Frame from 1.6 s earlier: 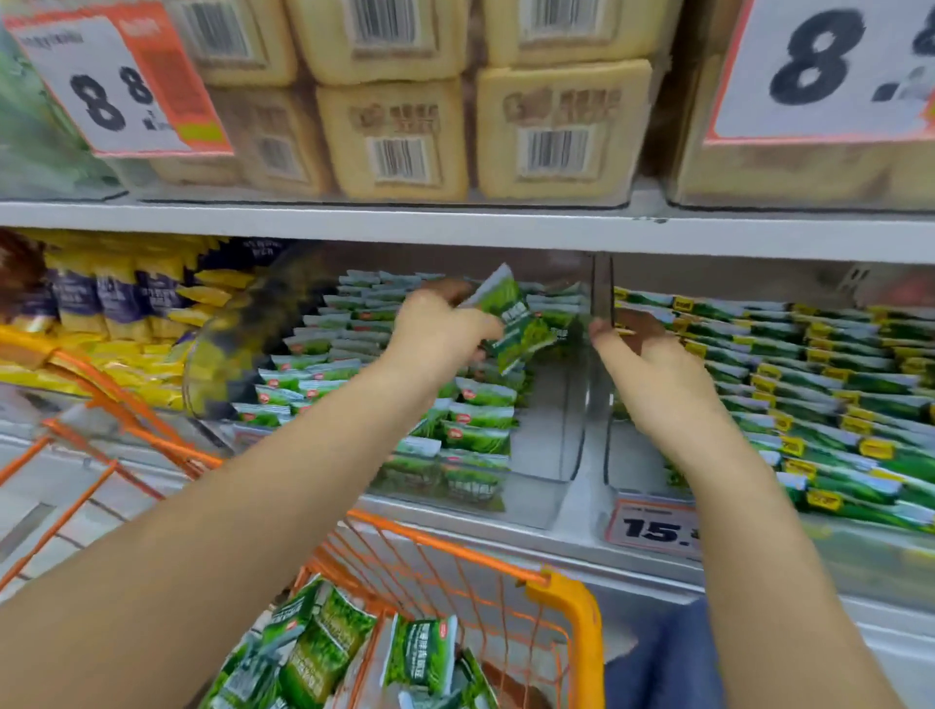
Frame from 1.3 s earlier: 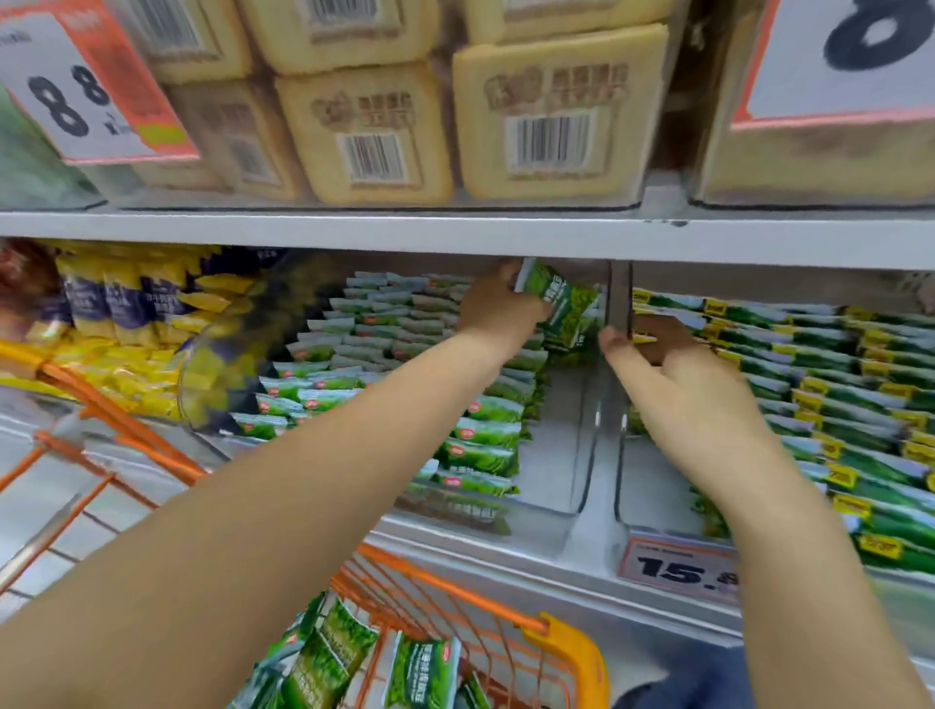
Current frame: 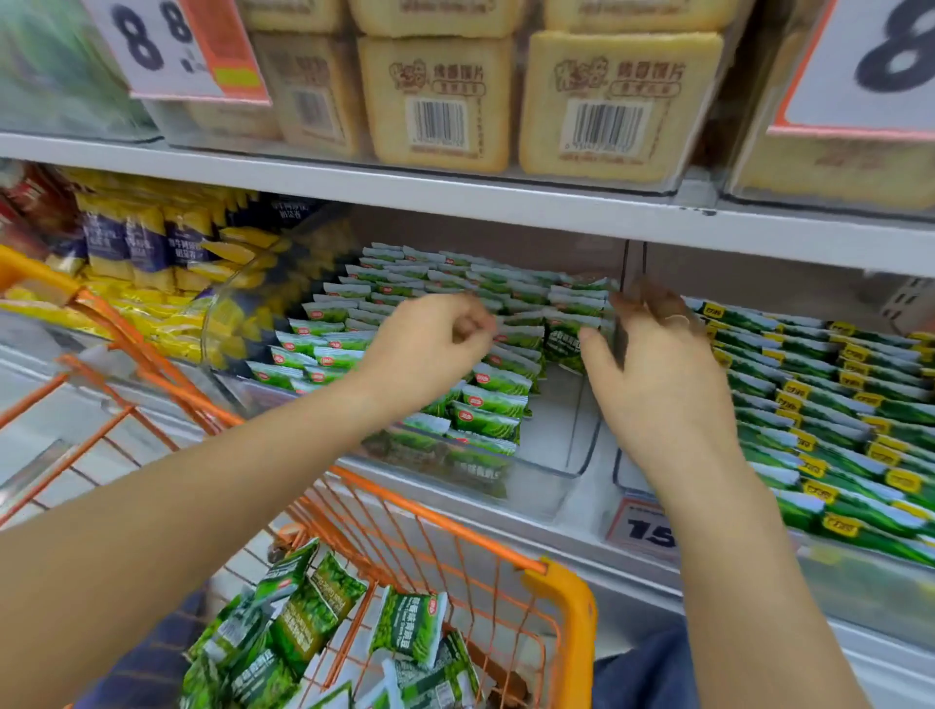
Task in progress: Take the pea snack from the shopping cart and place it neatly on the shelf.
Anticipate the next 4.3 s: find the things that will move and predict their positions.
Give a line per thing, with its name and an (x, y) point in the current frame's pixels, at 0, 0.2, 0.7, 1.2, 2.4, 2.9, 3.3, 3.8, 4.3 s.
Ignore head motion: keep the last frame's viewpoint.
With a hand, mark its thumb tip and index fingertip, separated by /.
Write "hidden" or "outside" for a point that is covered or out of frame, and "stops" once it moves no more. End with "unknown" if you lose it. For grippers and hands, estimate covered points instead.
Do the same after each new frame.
green pea snack packet: hidden hidden hidden hidden (422, 412) (563, 307) (565, 326) (572, 343) (552, 350)
left hand: (491, 330)/(498, 332) (383, 460)/(392, 473) (196, 703)/(209, 647) (194, 664)/(231, 592) (454, 418)/(422, 397) (559, 283)/(534, 262) (553, 320)/(564, 294) (567, 330)/(566, 310) (223, 599)/(232, 595)
right hand: (587, 325)/(606, 300) (467, 392)/(456, 382) outside outside (437, 367)/(451, 397) (653, 312)/(639, 329) (645, 311)/(635, 318) (641, 309)/(633, 302) (324, 532)/(315, 519)

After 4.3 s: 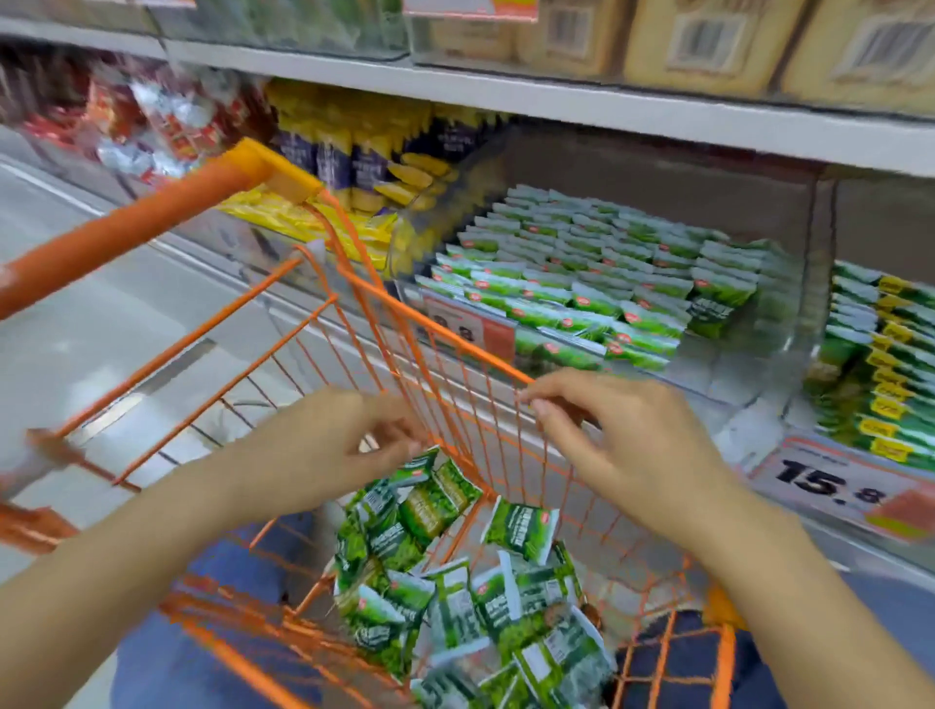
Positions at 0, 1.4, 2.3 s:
green pea snack packet: hidden (381, 438) (461, 281)
left hand: (434, 443)/(425, 449) (335, 450)/(371, 388) (407, 256)/(440, 296)
right hand: (534, 399)/(510, 395) (387, 417)/(358, 408) (487, 289)/(504, 328)

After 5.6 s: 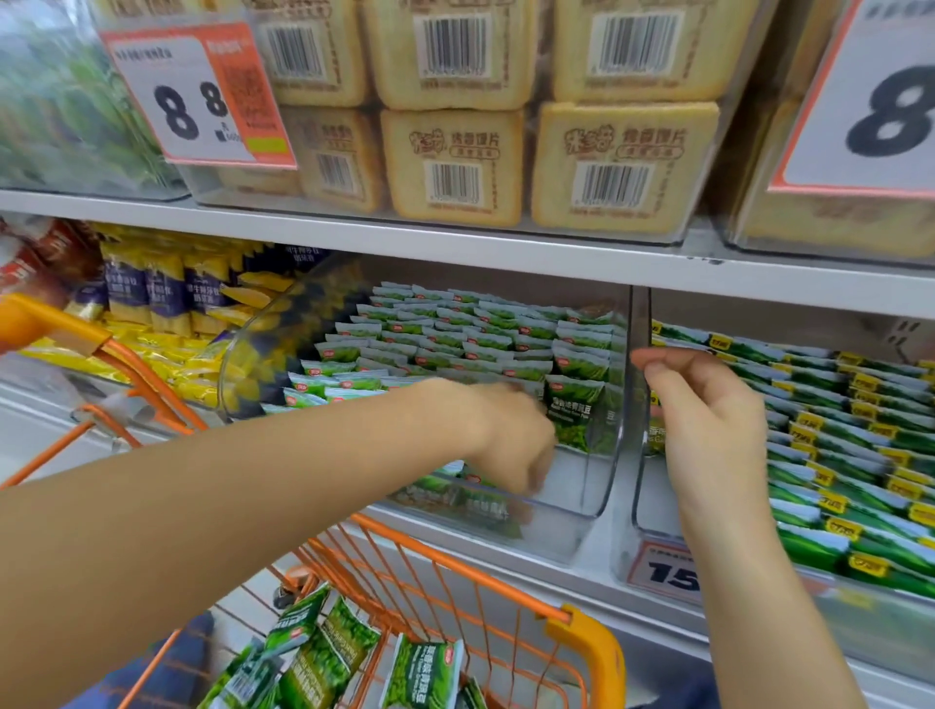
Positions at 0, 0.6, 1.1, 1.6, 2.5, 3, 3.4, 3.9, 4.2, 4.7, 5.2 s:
green pea snack packet: hidden hidden hidden outside (218, 625) (245, 627) (257, 625) (295, 609) (405, 461) (577, 413) (567, 428)
left hand: (525, 499)/(519, 484) (336, 509)/(360, 508) outside/(243, 667) (215, 674)/(216, 640) (173, 670)/(122, 660) (132, 643)/(191, 593) (183, 677)/(191, 678) (283, 650)/(277, 592) (413, 476)/(394, 453) (573, 405)/(568, 363) (560, 429)/(562, 386)
right hand: (654, 359)/(630, 350) (413, 581)/(399, 570) unknown

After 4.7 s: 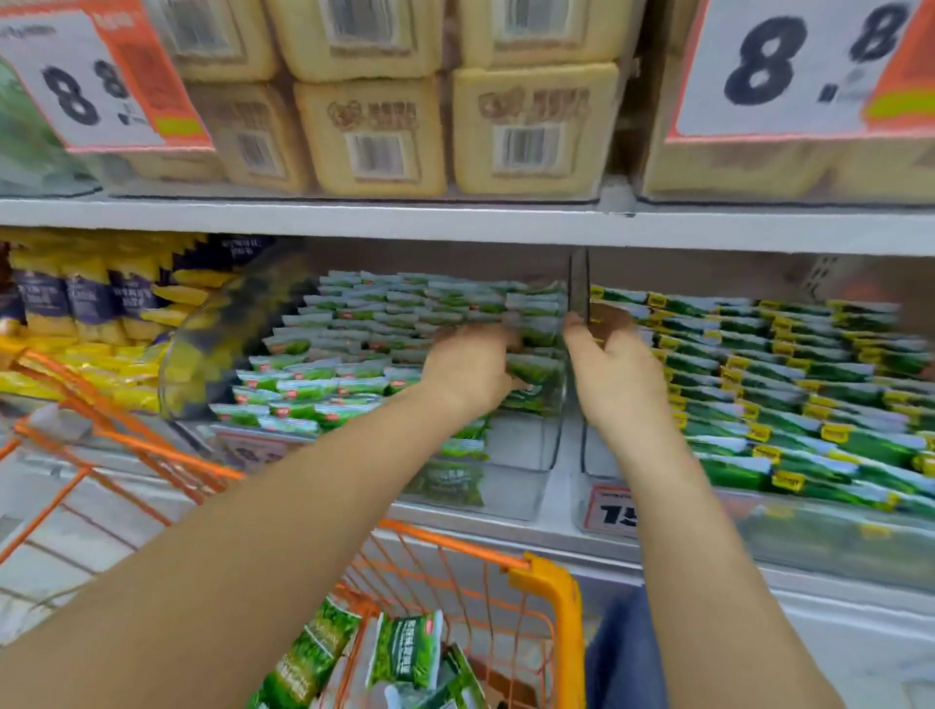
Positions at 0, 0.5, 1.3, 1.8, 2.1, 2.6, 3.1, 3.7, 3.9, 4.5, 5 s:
green pea snack packet: (532, 380) (525, 396) (532, 384) (516, 418) (516, 418) (516, 418) (516, 418) hidden hidden hidden hidden
green pea snack packet: outside outside outside outside outside outside (171, 582) (320, 525) (516, 392) (490, 376) (516, 392)
left hand: (527, 373)/(520, 334) (518, 397)/(517, 357) (526, 370)/(516, 326) (280, 550)/(295, 548) (214, 668)/(217, 635) (192, 665)/(221, 623) (159, 624)/(201, 546) (327, 523)/(339, 485) (403, 413)/(426, 408) (496, 372)/(513, 375) (387, 345)/(422, 346)
right hand: (567, 310)/(578, 329) (568, 310)/(576, 321) (568, 318)/(579, 319) (289, 605)/(294, 581) outside/(336, 699) outside (181, 579)/(161, 589) (313, 540)/(335, 523) (509, 396)/(517, 364) (492, 366)/(517, 360) (519, 380)/(518, 347)

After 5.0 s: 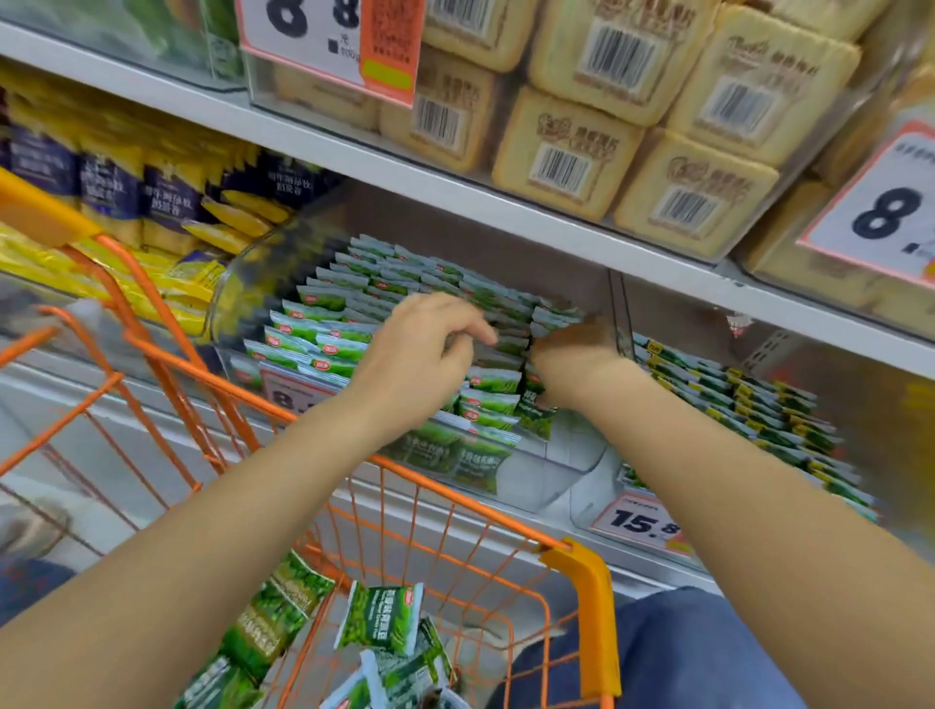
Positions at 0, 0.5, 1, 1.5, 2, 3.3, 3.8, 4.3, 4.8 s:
green pea snack packet: (380, 617) (380, 617) (381, 612) (346, 580) (390, 476) (544, 411) (541, 423) stops
green pea snack packet: hidden (352, 627) (352, 627) (352, 627) (352, 627) (352, 627) (352, 627) (334, 607) (336, 595)
left hand: (462, 329)/(493, 338) (326, 587)/(307, 613) (280, 591)/(246, 594) (329, 503)/(323, 543) (368, 487)/(361, 462) (551, 400)/(540, 371) (539, 375)/(531, 352) (291, 599)/(301, 574) (277, 603)/(280, 567)
right hand: (545, 388)/(544, 358) (401, 592)/(402, 570) (403, 657)/(345, 644) (384, 599)/(378, 596) (420, 509)/(416, 480) (636, 382)/(639, 359) (596, 426)/(568, 406) (365, 634)/(355, 633) (358, 615)/(329, 611)

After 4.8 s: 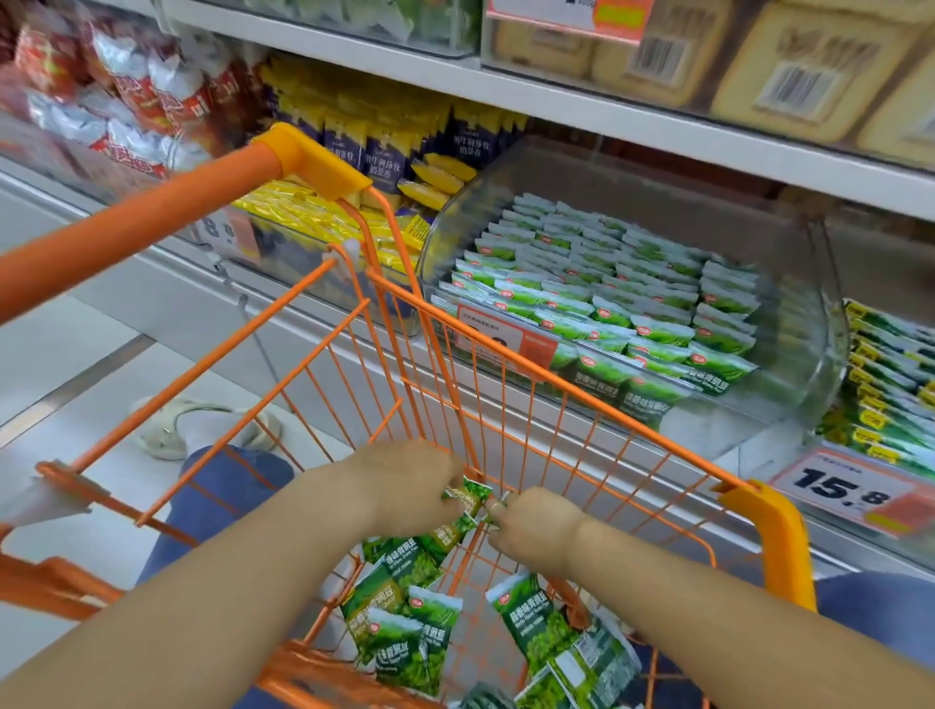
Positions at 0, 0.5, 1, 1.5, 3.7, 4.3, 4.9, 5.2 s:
green pea snack packet: (494, 512) (481, 435) (662, 331) (727, 375) (719, 377) stops
green pea snack packet: hidden hidden hidden hidden (537, 673) (513, 451) (608, 434) (696, 433)
left hand: (468, 494)/(463, 471) (484, 338)/(505, 370) (674, 335)/(669, 323) (723, 366)/(725, 337) (455, 544)/(484, 507) (523, 451)/(513, 442) (624, 458)/(636, 427) (721, 463)/(712, 413)
right hand: (517, 529)/(489, 522) (488, 416)/(537, 432) (830, 311)/(820, 304) (835, 338)/(842, 305) (543, 662)/(531, 647) (565, 424)/(536, 424) (664, 405)/(633, 394) (750, 389)/(732, 378)

